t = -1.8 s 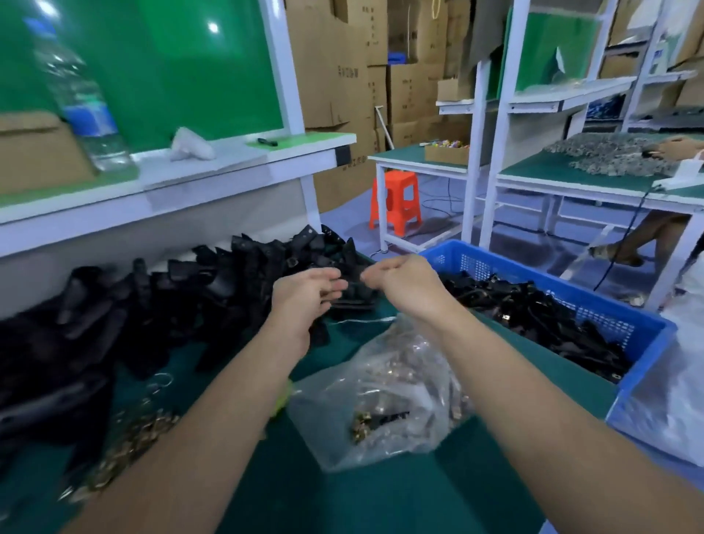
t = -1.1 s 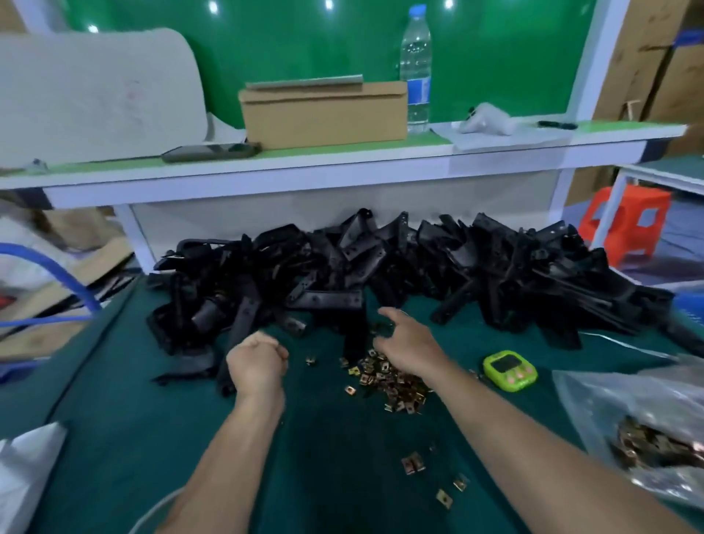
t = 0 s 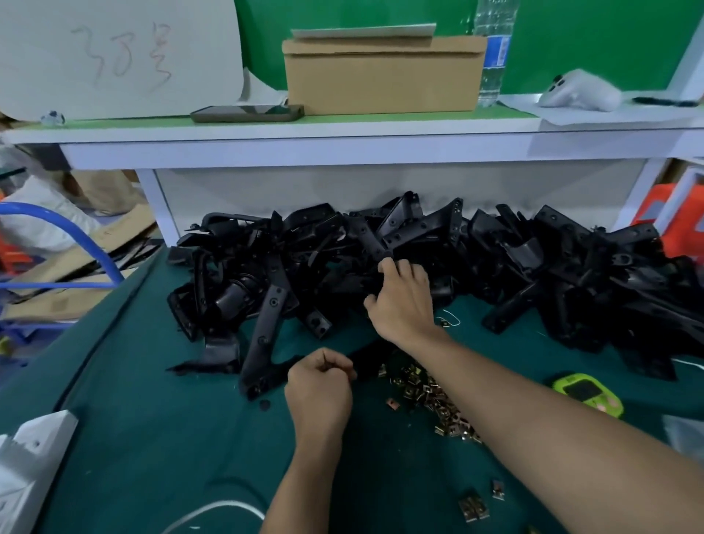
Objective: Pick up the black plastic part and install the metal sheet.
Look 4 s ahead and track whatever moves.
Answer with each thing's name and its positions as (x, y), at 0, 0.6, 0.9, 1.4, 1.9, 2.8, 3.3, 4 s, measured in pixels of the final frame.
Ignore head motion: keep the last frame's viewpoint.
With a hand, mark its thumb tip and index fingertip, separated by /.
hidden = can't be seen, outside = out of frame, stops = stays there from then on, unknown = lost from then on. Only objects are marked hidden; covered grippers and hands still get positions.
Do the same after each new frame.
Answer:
black plastic bracket: (357, 284) (491, 342) (500, 353) (491, 356) (483, 359) (470, 376) (465, 380) (466, 395)
brass metal clip: hidden hidden hidden (415, 388) (403, 378) (431, 383) (424, 377) (428, 401)
left hand: (331, 386)/(354, 365) (405, 387)/(417, 370) (414, 399)/(423, 394) (405, 381)/(419, 382) (389, 370)/(400, 374) (430, 382)/(431, 372) (424, 380)/(424, 372) (431, 418)/(422, 405)
right hand: (369, 293)/(379, 270) (495, 366)/(482, 366) (513, 361)/(517, 406) (507, 363)/(520, 409) (500, 368)/(512, 411) (490, 380)/(516, 422) (485, 384)/(512, 425) (480, 392)/(508, 420)

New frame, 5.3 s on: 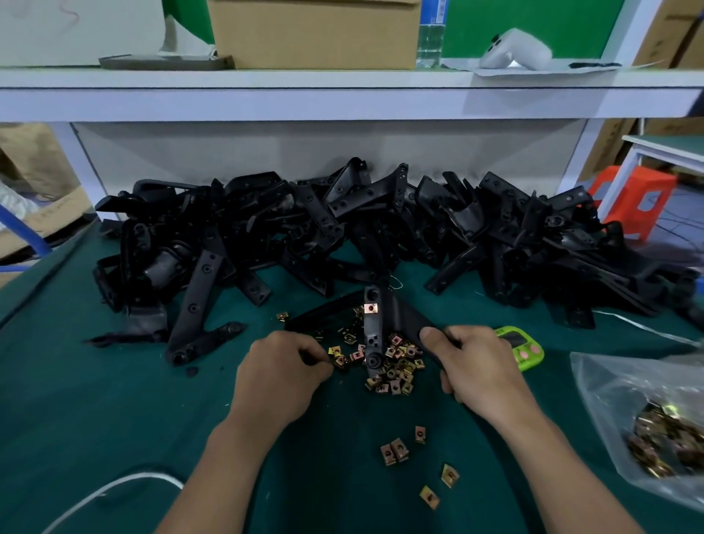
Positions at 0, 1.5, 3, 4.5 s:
brass metal clip: (371, 308) (366, 315) (378, 302) (381, 298)
brass metal clip: (333, 352) (360, 351) (341, 350) (356, 335)
left hand: (333, 363)/(335, 358) (358, 357)/(361, 347) (336, 351)/(338, 349) (352, 336)/(356, 331)

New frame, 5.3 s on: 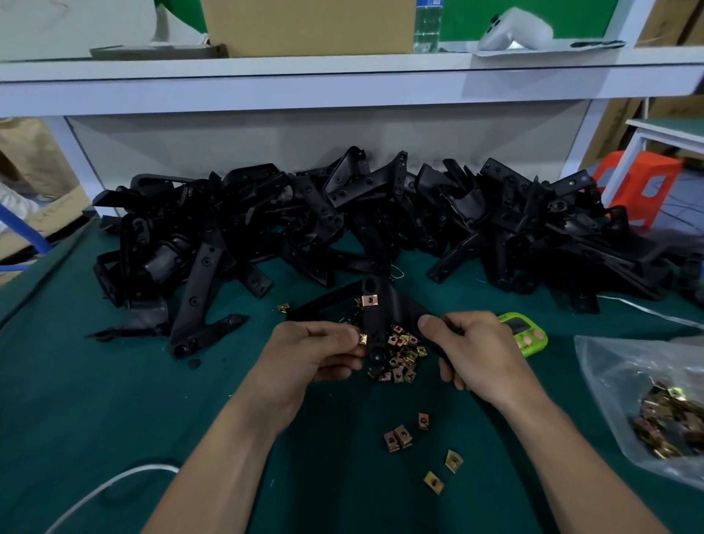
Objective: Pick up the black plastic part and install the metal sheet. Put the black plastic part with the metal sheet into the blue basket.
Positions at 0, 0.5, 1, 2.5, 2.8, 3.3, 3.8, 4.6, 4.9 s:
black plastic bracket: (401, 310) (401, 306) (399, 308) outside outside outside hidden hidden hidden
black plastic bracket: (334, 297) (334, 297) (334, 297) hidden hidden hidden hidden (335, 295) (362, 260)
brass metal clip: (370, 299) (369, 294) (366, 298) outside outside hidden hidden hidden hidden
left hand: (359, 333)/(364, 338) (360, 326)/(367, 331) (367, 332)/(372, 337) outside outside outside outside (292, 319)/(298, 288) (314, 282)/(277, 229)
right hand: (420, 317)/(442, 357) (420, 312)/(449, 353) (416, 313)/(447, 353) outside outside outside outside (354, 296)/(363, 261) (382, 275)/(382, 253)

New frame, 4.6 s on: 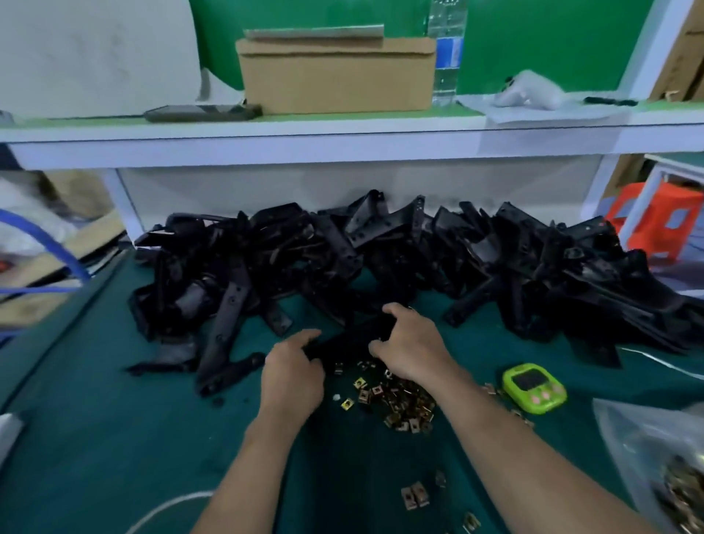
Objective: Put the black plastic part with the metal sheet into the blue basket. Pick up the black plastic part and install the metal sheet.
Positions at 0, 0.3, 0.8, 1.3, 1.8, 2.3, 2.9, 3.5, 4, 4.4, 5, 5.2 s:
black plastic bracket: (352, 337) (380, 309) (457, 358) (406, 360) (441, 364) (434, 373) (414, 379) (424, 385) (432, 378) (430, 381) stops
brass metal clip: hidden hidden hidden hidden hidden (361, 366) (376, 370) (366, 365) (380, 360) (399, 378) stops
left hand: (310, 360)/(317, 329) (334, 329)/(301, 278) (408, 376)/(417, 377) (371, 357)/(379, 366) (344, 379)/(358, 365) (354, 373)/(361, 372) (378, 374)/(385, 371) (365, 357)/(363, 345) (373, 360)/(380, 360) (392, 379)/(398, 371) stops
right hand: (371, 339)/(380, 304) (399, 322)/(399, 301) (421, 349)/(404, 337) (409, 385)/(427, 326) (439, 374)/(447, 344) (433, 382)/(436, 356) (392, 385)/(403, 373) (414, 396)/(412, 374) (427, 395)/(422, 371) (439, 405)/(421, 369) (437, 406)/(419, 370) (440, 400)/(424, 372)

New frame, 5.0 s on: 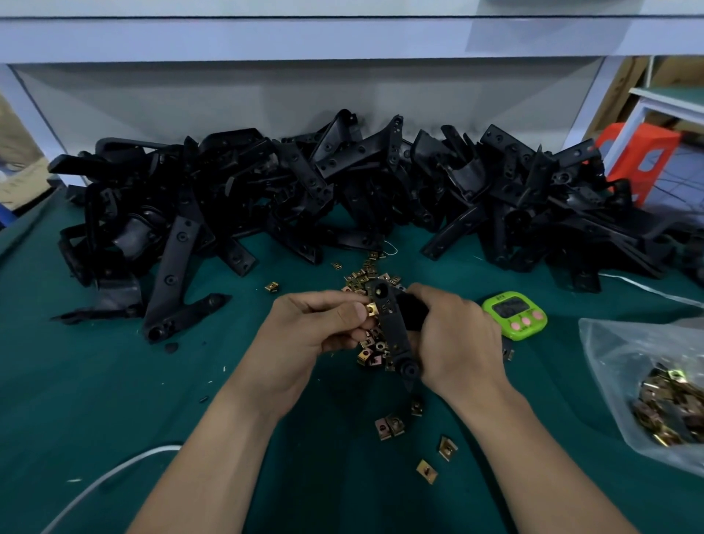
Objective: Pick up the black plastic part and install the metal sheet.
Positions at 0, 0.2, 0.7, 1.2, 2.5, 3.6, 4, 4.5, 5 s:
brass metal clip: (372, 309) (373, 310) (374, 314) (380, 316) (391, 308) (398, 294) stops
left hand: (366, 312)/(372, 305) (367, 312)/(373, 305) (368, 314)/(375, 311) (376, 317)/(379, 311) (394, 306)/(388, 330) (327, 311)/(335, 296) (348, 348)/(368, 339) (348, 304)/(354, 290) (359, 305)/(365, 302)
right hand: (415, 339)/(396, 303) (418, 333)/(401, 305) (422, 325)/(404, 299) (436, 329)/(425, 318) (406, 329)/(395, 307) (423, 340)/(404, 298) (424, 339)/(407, 305) (418, 336)/(407, 300) (420, 336)/(418, 313)

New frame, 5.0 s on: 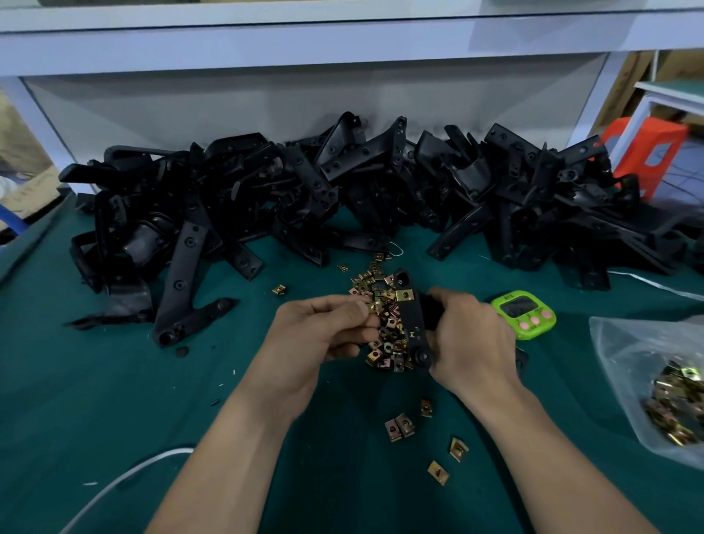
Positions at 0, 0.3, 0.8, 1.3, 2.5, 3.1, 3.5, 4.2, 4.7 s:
black plastic bracket: (424, 314) (424, 311) (426, 312) (426, 311) (422, 314) (424, 311) (428, 286) outside hidden
brass metal clip: (404, 295) (405, 297) (406, 300) (406, 295) (401, 297) (405, 295) (401, 270) outside hidden
brass metal clip: (370, 307) (389, 320) (399, 329) (402, 334) (413, 340) (417, 337) (409, 314) hidden hidden
left hand: (366, 307)/(373, 304) (380, 317)/(386, 326) (392, 327)/(391, 333) (397, 331)/(400, 336) (410, 337)/(418, 346) (414, 336)/(417, 345) (409, 286)/(417, 268) outside outside
right hand: (428, 336)/(425, 314) (439, 336)/(431, 313) (448, 334)/(439, 316) (448, 325)/(441, 312) (421, 345)/(415, 309) (441, 339)/(433, 314) (431, 304)/(435, 286) outside outside

